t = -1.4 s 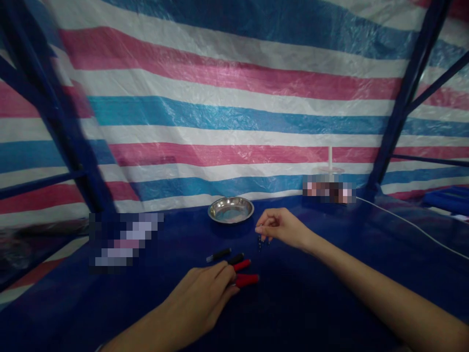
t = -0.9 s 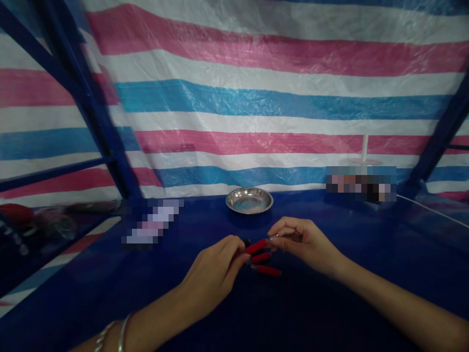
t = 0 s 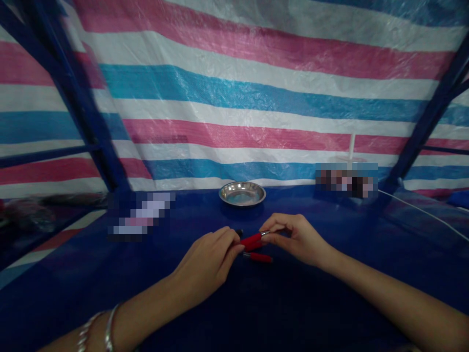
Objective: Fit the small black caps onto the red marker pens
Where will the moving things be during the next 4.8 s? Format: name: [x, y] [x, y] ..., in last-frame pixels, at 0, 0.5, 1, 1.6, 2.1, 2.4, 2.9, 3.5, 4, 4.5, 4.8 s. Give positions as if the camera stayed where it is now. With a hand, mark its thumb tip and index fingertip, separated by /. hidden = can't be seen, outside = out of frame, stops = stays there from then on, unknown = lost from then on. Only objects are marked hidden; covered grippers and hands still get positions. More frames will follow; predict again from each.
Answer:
red marker pen: [251, 240] [251, 242] [251, 239] [252, 241] [252, 243] [252, 242] [253, 242] [253, 243] [218, 225] [223, 231] [225, 231]
small black pen cap: [264, 234] [266, 236] [265, 233] [266, 235] [266, 237] [264, 237] [265, 237] [242, 227] [229, 221] [235, 228] [236, 227]
left hand: [240, 245]/[239, 253] [240, 247]/[240, 254] [241, 247]/[240, 253] [241, 246]/[242, 254] [243, 251]/[241, 256] [243, 252]/[240, 256] [244, 249]/[243, 254] [244, 248]/[243, 254] [211, 226]/[207, 229] [215, 234]/[213, 235] [219, 230]/[215, 231]
right hand: [262, 240]/[261, 237] [264, 243]/[262, 241] [263, 239]/[264, 237] [263, 242]/[263, 239] [263, 243]/[263, 241] [263, 241]/[263, 242] [264, 239]/[267, 243] [265, 239]/[266, 242] [266, 241]/[265, 242] [272, 267]/[273, 255] [273, 264]/[272, 254]

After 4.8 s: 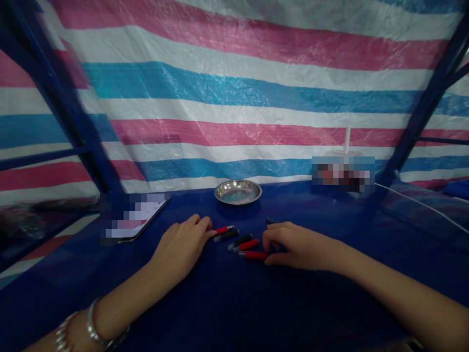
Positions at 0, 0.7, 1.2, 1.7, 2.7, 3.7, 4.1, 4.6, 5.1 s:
red marker pen: [254, 255] [254, 254] [256, 257] [245, 232] [246, 235] stops
small black pen cap: hidden [270, 228] [266, 226] [260, 224] [261, 229] stops
left hand: [213, 231]/[209, 232] [236, 263]/[244, 259] [238, 262]/[242, 261] [229, 240]/[232, 243] stops
right hand: [267, 264]/[268, 253] [272, 231]/[267, 226] [272, 231]/[268, 229] [262, 227]/[260, 223] [259, 236]/[260, 229] [259, 230]/[263, 240] [261, 230]/[266, 239] [260, 233]/[262, 237] [261, 232]/[268, 243]

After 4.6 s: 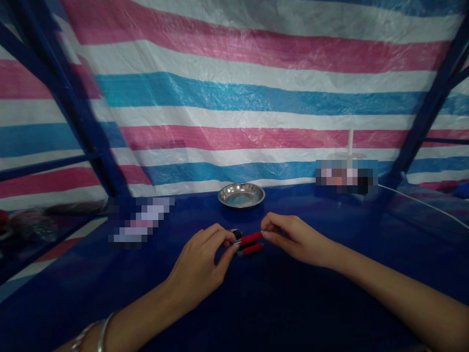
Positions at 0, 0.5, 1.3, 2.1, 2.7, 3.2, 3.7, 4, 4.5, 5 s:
red marker pen: [250, 239] [250, 239] [217, 232] stops
red marker pen: [251, 249] [251, 249] [251, 249] [251, 249] [251, 250] [250, 240] [249, 237] [250, 237] stops
small black pen cap: [262, 234] [263, 235] [230, 227] hidden hidden hidden hidden hidden hidden hidden
small black pen cap: hidden hidden hidden [274, 225] [267, 237] [263, 232] [262, 230] [264, 232] stops
left hand: [234, 246]/[237, 247] [235, 246]/[238, 248] [204, 232]/[206, 230] [236, 260]/[242, 256] [238, 260]/[242, 254] [236, 246]/[238, 249] [235, 243]/[238, 246] [235, 245]/[238, 246] [235, 246]/[238, 250] [237, 248]/[239, 251]
right hand: [264, 236]/[266, 240] [264, 234]/[272, 245] [266, 228]/[262, 223] [279, 226]/[282, 222] [269, 239]/[267, 239] [265, 234]/[264, 230] [266, 233]/[264, 231] [263, 237]/[264, 233] stops

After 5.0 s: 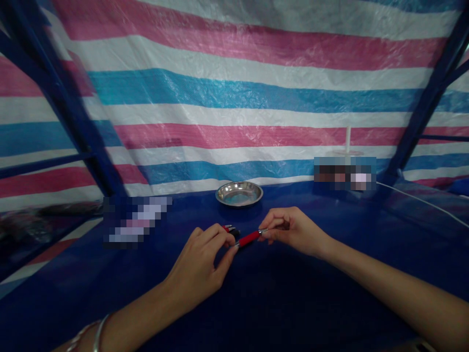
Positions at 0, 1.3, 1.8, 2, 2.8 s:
red marker pen: [248, 239] [249, 239] [245, 233] [213, 213] [217, 225]
small black pen cap: [262, 232] [261, 233] [258, 228] [224, 206] [228, 222]
left hand: [234, 247]/[236, 250] [234, 245]/[237, 247] [230, 238]/[233, 240] [202, 219]/[201, 221] [210, 223]/[209, 225]
right hand: [260, 237]/[262, 234] [262, 232]/[269, 244] [262, 229]/[263, 234] [265, 222]/[264, 227] [264, 224]/[261, 224]

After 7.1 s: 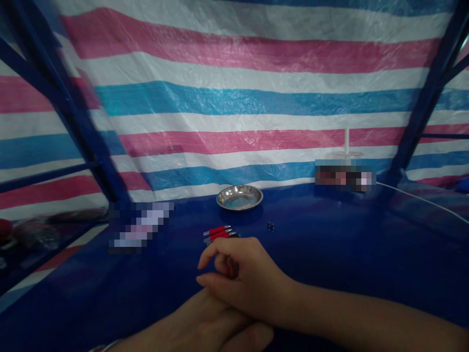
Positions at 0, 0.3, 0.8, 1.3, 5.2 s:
left hand: [262, 348]/[268, 336] [263, 350]/[269, 335] [262, 344]/[269, 332] [264, 346]/[269, 333] [259, 332]/[268, 337]
right hand: [200, 283]/[198, 274] [203, 279]/[206, 274] [201, 281]/[204, 268] [192, 295]/[205, 270] [201, 288]/[197, 277]

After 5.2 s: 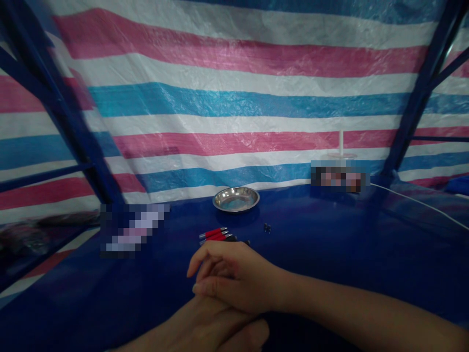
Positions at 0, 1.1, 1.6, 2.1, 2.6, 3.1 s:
right hand: [195, 292]/[191, 282] [190, 290]/[197, 270] [190, 289]/[196, 273] [192, 284]/[199, 274] [196, 271]/[205, 269] [194, 281]/[194, 268]

